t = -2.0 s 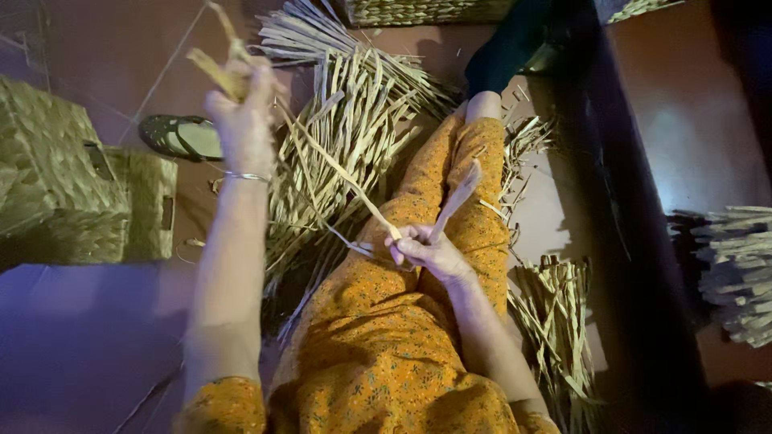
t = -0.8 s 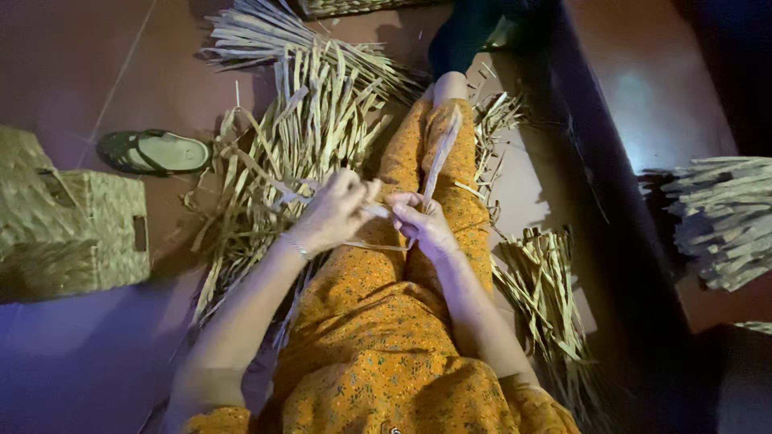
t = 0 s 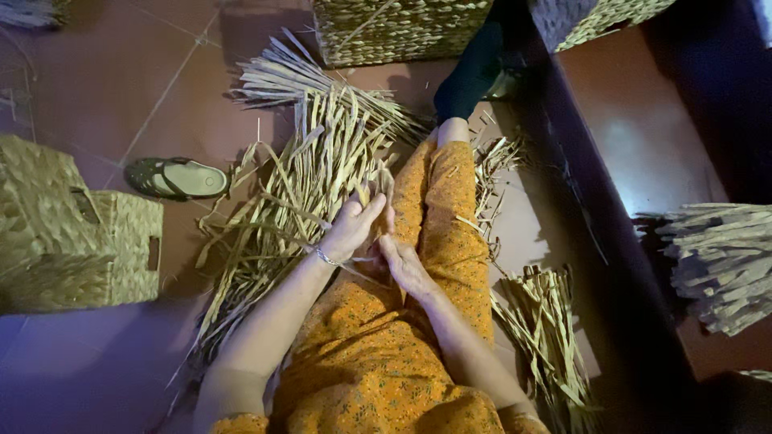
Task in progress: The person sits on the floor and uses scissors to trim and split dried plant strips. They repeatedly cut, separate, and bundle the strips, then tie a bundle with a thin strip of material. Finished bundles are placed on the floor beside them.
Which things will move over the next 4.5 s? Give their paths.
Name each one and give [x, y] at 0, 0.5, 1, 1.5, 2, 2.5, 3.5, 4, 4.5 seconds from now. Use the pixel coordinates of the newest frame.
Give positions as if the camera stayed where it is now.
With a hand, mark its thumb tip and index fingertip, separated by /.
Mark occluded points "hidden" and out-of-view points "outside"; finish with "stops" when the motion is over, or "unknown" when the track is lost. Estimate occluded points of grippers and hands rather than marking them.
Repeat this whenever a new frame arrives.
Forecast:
small bunch of dried plant strips: [323, 225] [332, 233] [348, 237] [360, 244] [432, 261] [453, 244] [384, 192] [333, 158] hidden
left hand: [384, 196]/[391, 205] [392, 237]/[397, 223] [401, 239]/[415, 180] [434, 247]/[442, 183] [433, 273]/[420, 271] [416, 235]/[417, 220] [342, 117]/[358, 118] [316, 55]/[324, 65] unknown
right hand: [384, 238]/[379, 256] [445, 225]/[451, 186] [428, 232]/[426, 213] [448, 221]/[442, 223] [642, 252]/[620, 258] [635, 311]/[615, 306] [524, 298]/[505, 310] [426, 304]/[420, 274] [488, 318]/[485, 321]

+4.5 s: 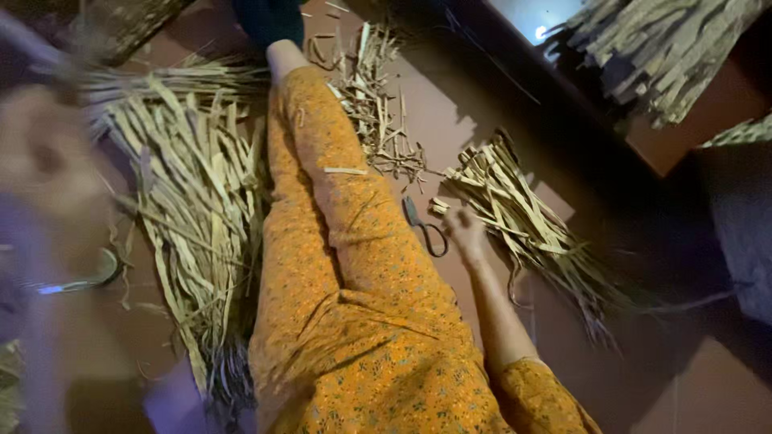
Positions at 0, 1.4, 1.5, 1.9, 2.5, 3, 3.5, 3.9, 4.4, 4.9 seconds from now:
black metal scissors: [423, 225] [415, 185] [415, 187] [430, 181] [417, 194] [423, 204] [350, 200] [438, 152] hidden hidden
small bunch of dried plant strips: hidden [291, 209] [294, 207] [295, 207] [296, 221] [217, 203] [178, 238] [190, 231] [224, 193] [253, 194]
right hand: [443, 208]/[443, 212] [404, 188]/[398, 155] [406, 191]/[403, 157] [421, 182]/[412, 167] [415, 189]/[404, 192] [457, 183]/[396, 184] [371, 177]/[320, 188] [428, 139]/[416, 144] [419, 186]/[425, 184] [368, 148]/[364, 125]

